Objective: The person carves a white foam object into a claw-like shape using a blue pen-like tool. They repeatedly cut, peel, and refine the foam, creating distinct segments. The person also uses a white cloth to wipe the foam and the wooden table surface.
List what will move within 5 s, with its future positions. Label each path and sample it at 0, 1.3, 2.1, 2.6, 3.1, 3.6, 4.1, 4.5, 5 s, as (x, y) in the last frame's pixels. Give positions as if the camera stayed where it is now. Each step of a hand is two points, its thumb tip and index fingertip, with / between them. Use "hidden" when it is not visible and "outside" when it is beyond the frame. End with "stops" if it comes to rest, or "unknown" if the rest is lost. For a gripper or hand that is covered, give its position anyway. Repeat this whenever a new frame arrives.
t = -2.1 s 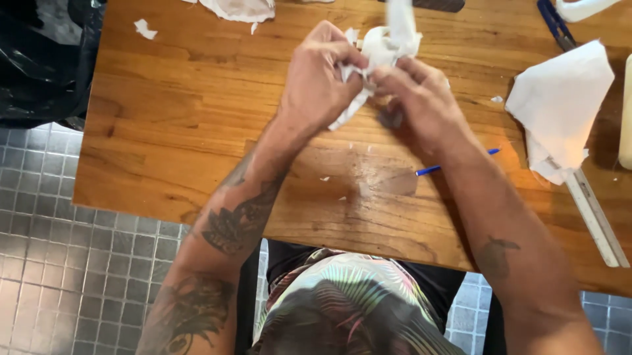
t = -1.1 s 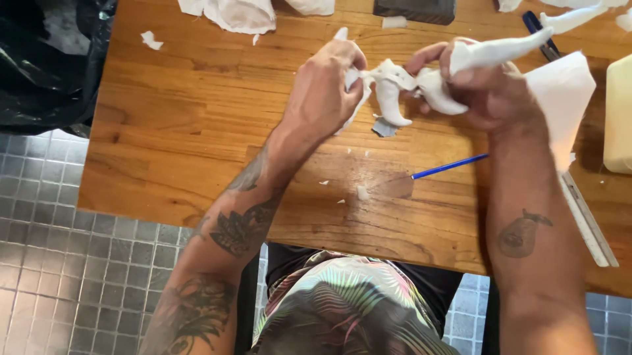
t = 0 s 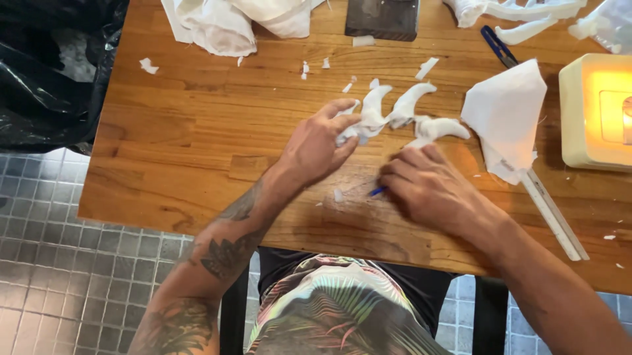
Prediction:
string of white claw shapes: (403, 113) (396, 120) (401, 125) (402, 124) (399, 124) (398, 125) (395, 124) stops
blue pen: (383, 188) (392, 64) stops
left hand: (357, 139)/(361, 119) (327, 136)/(317, 139) (337, 124)/(322, 118) (321, 107)/(327, 111) (319, 107)/(327, 109) (326, 115)/(321, 112) (334, 117)/(317, 102) (330, 113)/(320, 101) (338, 118)/(332, 113)
right hand: (388, 184)/(382, 182) (332, 126)/(335, 107) (338, 110)/(343, 110) (346, 107)/(347, 110) (341, 117)/(347, 111) (337, 123)/(340, 116) (338, 108)/(340, 106) (330, 119)/(338, 104) (341, 108)/(345, 110)

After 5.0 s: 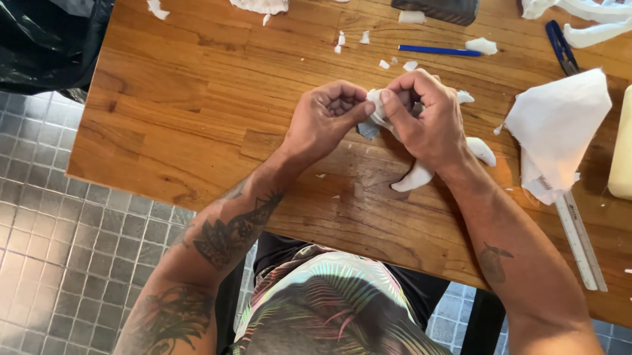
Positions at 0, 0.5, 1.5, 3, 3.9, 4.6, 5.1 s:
string of white claw shapes: (434, 126) (439, 125) (439, 152) (423, 141) stops
flat white cloth piece: (557, 128) (557, 128) (557, 128) (546, 118) (436, 152) (396, 251) (375, 247)
left hand: (377, 107)/(370, 99) (365, 98)/(365, 100) (369, 109)/(368, 109) (365, 100)/(360, 104) (407, 121)/(396, 140) (407, 238)/(414, 239) (351, 245)/(343, 239)
right hand: (380, 95)/(385, 98) (387, 86)/(389, 88) (383, 110)/(389, 101) (586, 73)/(617, 69) (476, 187)/(502, 190) (372, 264)/(415, 218) (432, 230)/(439, 232)

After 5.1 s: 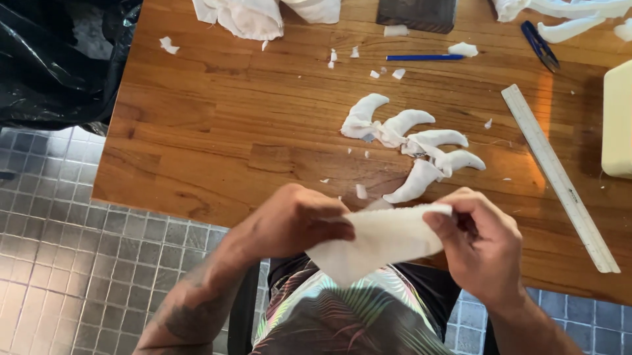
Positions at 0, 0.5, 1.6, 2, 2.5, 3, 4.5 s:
string of white claw shapes: (413, 141) (413, 141) (416, 125) stops
flat white cloth piece: (377, 240) (347, 205) (349, 201) (352, 200) (353, 194) (395, 224) (444, 195)
left hand: (354, 238)/(347, 234) (354, 151)/(342, 145) (355, 125)/(342, 120) (374, 171)/(363, 147) (357, 157)/(343, 159) (334, 189)/(315, 187) (344, 191)/(341, 191)
right hand: (428, 216)/(435, 218) (381, 158)/(396, 152) (381, 177)/(397, 169) (384, 147)/(390, 147) (391, 165)/(399, 157) (489, 230)/(481, 230) (430, 289)/(450, 236)

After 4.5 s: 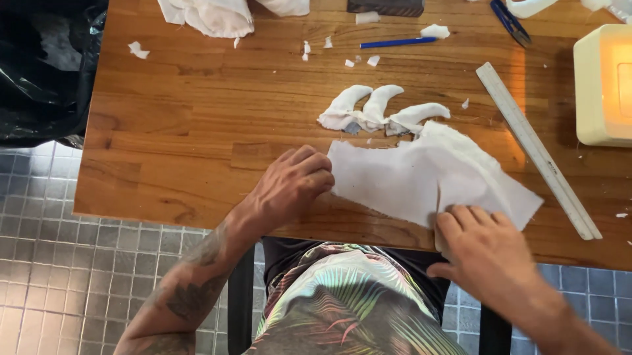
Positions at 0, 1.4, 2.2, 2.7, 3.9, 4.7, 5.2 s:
string of white claw shapes: (390, 116) (398, 114) (428, 111) (438, 107) (426, 119) (415, 128) (402, 122)
flat white cloth piece: (430, 179) (388, 200) (394, 206) (397, 203) (403, 201) (386, 199) (392, 202)
left hand: (331, 184)/(328, 185) (342, 121)/(344, 116) (348, 127)/(352, 128) (364, 139)/(362, 130) (367, 138)/(373, 135) (342, 137)/(343, 132) (334, 141)/(333, 134)
right hand: (425, 274)/(440, 219) (400, 171)/(400, 160) (357, 141)/(366, 123) (368, 133)/(375, 131) (390, 143)/(396, 142) (381, 176)/(391, 165) (386, 142)/(392, 142)

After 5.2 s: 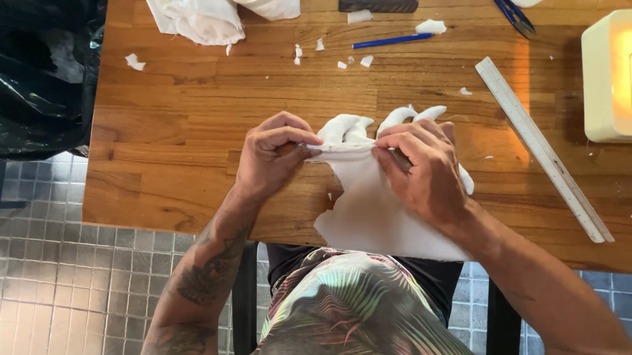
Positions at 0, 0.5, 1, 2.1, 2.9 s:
string of white claw shapes: (385, 130) (382, 129) (375, 129) (379, 143) outside
flat white cloth piece: (380, 209) (378, 209) (376, 209) (382, 215) (418, 70)
left hand: (322, 148)/(320, 141) (320, 147)/(318, 141) (320, 144)/(315, 137) (332, 160)/(329, 159) (331, 18)/(347, 26)
right hand: (374, 149)/(378, 148) (368, 140)/(374, 146) (372, 141)/(374, 143) (392, 157)/(386, 159) outside

